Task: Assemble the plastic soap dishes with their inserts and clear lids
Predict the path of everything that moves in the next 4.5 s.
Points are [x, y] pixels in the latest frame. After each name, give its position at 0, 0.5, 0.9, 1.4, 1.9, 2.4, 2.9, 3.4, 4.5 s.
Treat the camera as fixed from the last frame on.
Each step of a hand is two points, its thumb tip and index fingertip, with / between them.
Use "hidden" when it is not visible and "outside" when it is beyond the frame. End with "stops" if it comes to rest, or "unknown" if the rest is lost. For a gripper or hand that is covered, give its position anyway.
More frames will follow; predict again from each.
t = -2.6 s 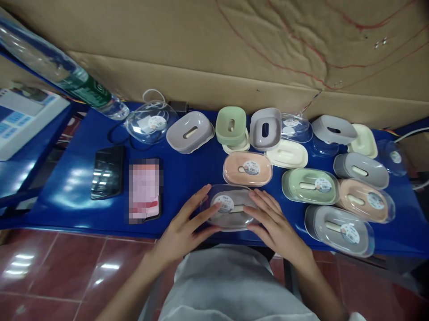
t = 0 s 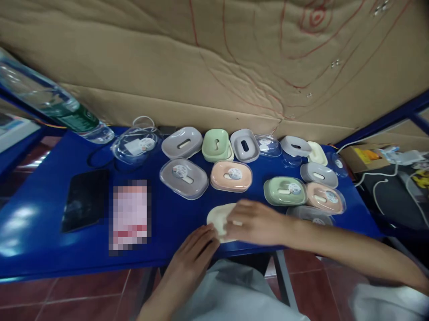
cream soap dish tray: [225, 222] [223, 217] [211, 205] hidden hidden hidden hidden hidden hidden
gray slotted soap dish: [245, 145] [275, 151] [232, 224] [226, 217] [225, 217] [227, 214] [225, 216] [229, 211] [248, 192]
clear lid with sticker: [268, 144] [268, 144] [268, 144] [268, 144] [262, 146] [251, 147] [226, 216] [230, 210] [250, 192]
left hand: [210, 247]/[223, 242] [215, 248]/[213, 246] [218, 247]/[231, 237] [218, 238]/[228, 229] [218, 239]/[226, 227] [216, 237]/[225, 225] [215, 239]/[218, 221] [218, 237]/[221, 216] [235, 213]/[244, 195]
right hand: [227, 226]/[227, 225] [289, 170]/[281, 165] [261, 211]/[251, 203] [241, 235]/[231, 220] [260, 154]/[262, 136] [260, 154]/[258, 142] [238, 237]/[234, 217] [241, 229]/[232, 210] [305, 185]/[299, 172]

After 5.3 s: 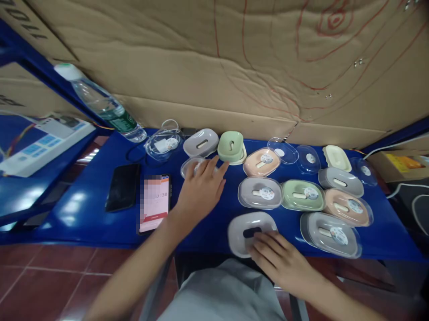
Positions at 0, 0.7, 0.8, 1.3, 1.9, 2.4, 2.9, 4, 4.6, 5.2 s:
clear lid with sticker: [283, 151] [283, 151] [283, 151] [283, 151] [283, 151] [283, 151] [283, 151] [260, 250] [242, 220] [240, 222]
gray slotted soap dish: [252, 233] [257, 221] [257, 221] [263, 221] [244, 229] [239, 226] [237, 228] [241, 218] [241, 220] [239, 222]
cream soap dish tray: [239, 158] [239, 158] [239, 158] [246, 156] [227, 248] hidden hidden hidden hidden hidden
left hand: [219, 177]/[225, 164] [233, 161]/[241, 158] [233, 163]/[240, 161] [239, 167]/[239, 165] [215, 251]/[218, 238] [220, 243]/[229, 231] [224, 245]/[227, 235] [248, 280]/[259, 257] [235, 242]/[247, 221] [230, 243]/[238, 216]
right hand: [262, 259]/[248, 252] [257, 242]/[251, 235] [258, 241]/[251, 235] [263, 241]/[257, 234] [248, 250]/[240, 245] [237, 251]/[227, 240] [293, 157]/[295, 147] [278, 216]/[264, 219] [250, 242]/[243, 220] [247, 241]/[238, 224]

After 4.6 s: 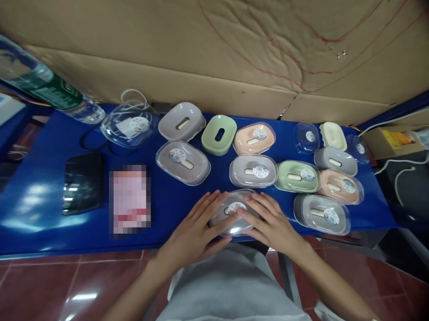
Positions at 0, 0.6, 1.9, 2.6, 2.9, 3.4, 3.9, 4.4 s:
clear lid with sticker: [235, 211] [232, 213] [250, 184] [262, 176] stops
gray slotted soap dish: [233, 211] [231, 214] [249, 186] [261, 178] stops
gray slotted soap dish: [336, 161] [336, 161] [336, 161] [336, 161] [334, 161] [338, 145] [334, 134] [253, 197]
cream soap dish tray: hidden hidden hidden hidden hidden [329, 148] [301, 143] [301, 143]
left hand: [227, 232]/[240, 212] [223, 234]/[230, 207] [242, 208]/[253, 193] [234, 225]/[248, 214] [232, 223]/[246, 216] [222, 229]/[235, 223] [224, 230]/[236, 222] [221, 234]/[227, 223]
right hand: [243, 231]/[236, 210] [240, 229]/[230, 215] [347, 179]/[334, 166] [361, 210]/[362, 181] [340, 161]/[341, 161] [340, 134]/[340, 139] [363, 117]/[346, 122] [238, 234]/[240, 217]

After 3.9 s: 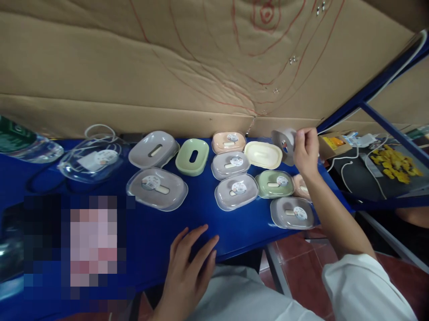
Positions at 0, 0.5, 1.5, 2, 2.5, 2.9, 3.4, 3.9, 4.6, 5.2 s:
gray slotted soap dish: [285, 145] [228, 210] [295, 125] [229, 233] [209, 237] [200, 241] [206, 238] [206, 235] [207, 240] [206, 242]
cream soap dish tray: [263, 155] [263, 155] [257, 164] [199, 240] [181, 250] hidden hidden hidden hidden hidden
clear lid with sticker: [269, 148] [269, 148] [269, 148] [269, 148] [269, 148] [269, 148] [269, 148] [267, 148] [210, 239] [208, 241]
left hand: [206, 250]/[217, 239] [203, 256]/[206, 241] [213, 243]/[203, 220] [191, 259]/[206, 244] [193, 263]/[178, 235] [187, 265]/[188, 239] [195, 262]/[194, 239] [191, 258]/[192, 237] [193, 264]/[184, 223] [192, 269]/[191, 231]
right hand: [297, 133]/[291, 136] [218, 249]/[218, 231] [262, 156]/[261, 154] [231, 257]/[215, 268] [204, 267]/[185, 262] [202, 275]/[184, 264] [272, 148]/[271, 142] [259, 155]/[269, 142] [229, 255]/[212, 235] [228, 257]/[205, 238]

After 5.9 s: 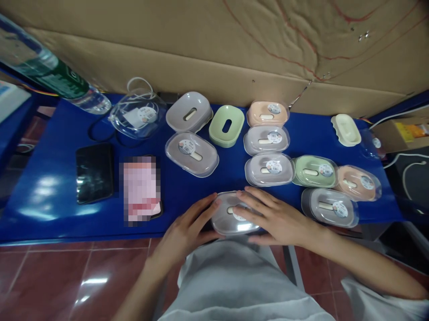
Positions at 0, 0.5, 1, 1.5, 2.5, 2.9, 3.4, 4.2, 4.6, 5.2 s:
green slotted soap dish: [227, 126] [227, 126] [227, 126] [231, 120] [227, 201] [229, 206] [225, 206] [221, 200] [222, 199] [225, 203]
gray slotted soap dish: [236, 213] [255, 209] [312, 132] stops
clear lid with sticker: [237, 212] [257, 207] [314, 130] stops
cream soap dish tray: [346, 130] [346, 130] [346, 130] [348, 127] [229, 224] hidden hidden hidden hidden hidden
gray slotted soap dish: [190, 113] [190, 113] [190, 113] [190, 113] [190, 113] [190, 113] [190, 113] [193, 117] [210, 104] [226, 111]
cream soap dish tray: hidden hidden hidden hidden hidden hidden hidden [205, 130] [205, 130] [215, 117]
left hand: [219, 232]/[219, 202] [218, 228]/[211, 193] [219, 210]/[228, 200] [236, 143]/[236, 134] [206, 226]/[221, 214] [223, 233]/[228, 221] [220, 234]/[226, 222] [216, 219]/[219, 215] [217, 218]/[220, 212] [214, 222]/[218, 218]
right hand: [249, 236]/[232, 211] [270, 228]/[262, 200] [309, 146]/[315, 124] [340, 135]/[343, 133] [257, 221]/[254, 206] [247, 220]/[239, 204] [246, 221]/[235, 206] [199, 126]/[199, 119] [219, 113]/[212, 112] [225, 130]/[231, 136]

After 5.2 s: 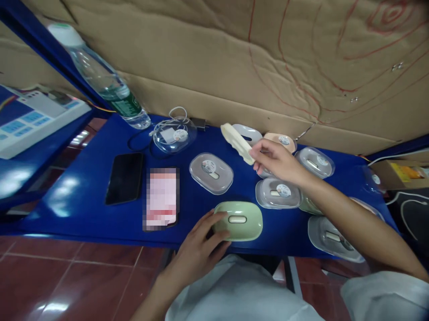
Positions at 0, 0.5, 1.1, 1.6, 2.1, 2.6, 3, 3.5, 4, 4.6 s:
green slotted soap dish: [237, 220] [232, 225] [219, 210] [216, 215] [225, 215] stops
cream soap dish tray: [238, 144] [263, 218] [270, 244] [274, 231] stops
clear lid with sticker: [373, 180] [373, 180] [373, 180] [373, 180] [368, 177] [376, 173] [246, 228] [228, 214] stops
left hand: [224, 239]/[229, 234] [224, 240]/[233, 232] [211, 231]/[218, 223] [210, 235]/[217, 230] [217, 233]/[226, 228] [217, 232]/[225, 223] [216, 229]/[203, 214] [214, 230]/[217, 210] [213, 228]/[218, 211] [215, 230]/[220, 212]
right hand: [246, 155]/[249, 159] [286, 245]/[281, 238] [292, 266]/[286, 262] [335, 204]/[330, 194] [357, 182]/[370, 177] [390, 178]/[373, 177] [264, 254]/[256, 229] [243, 229]/[227, 218] [239, 231]/[224, 219] [246, 228]/[228, 222]

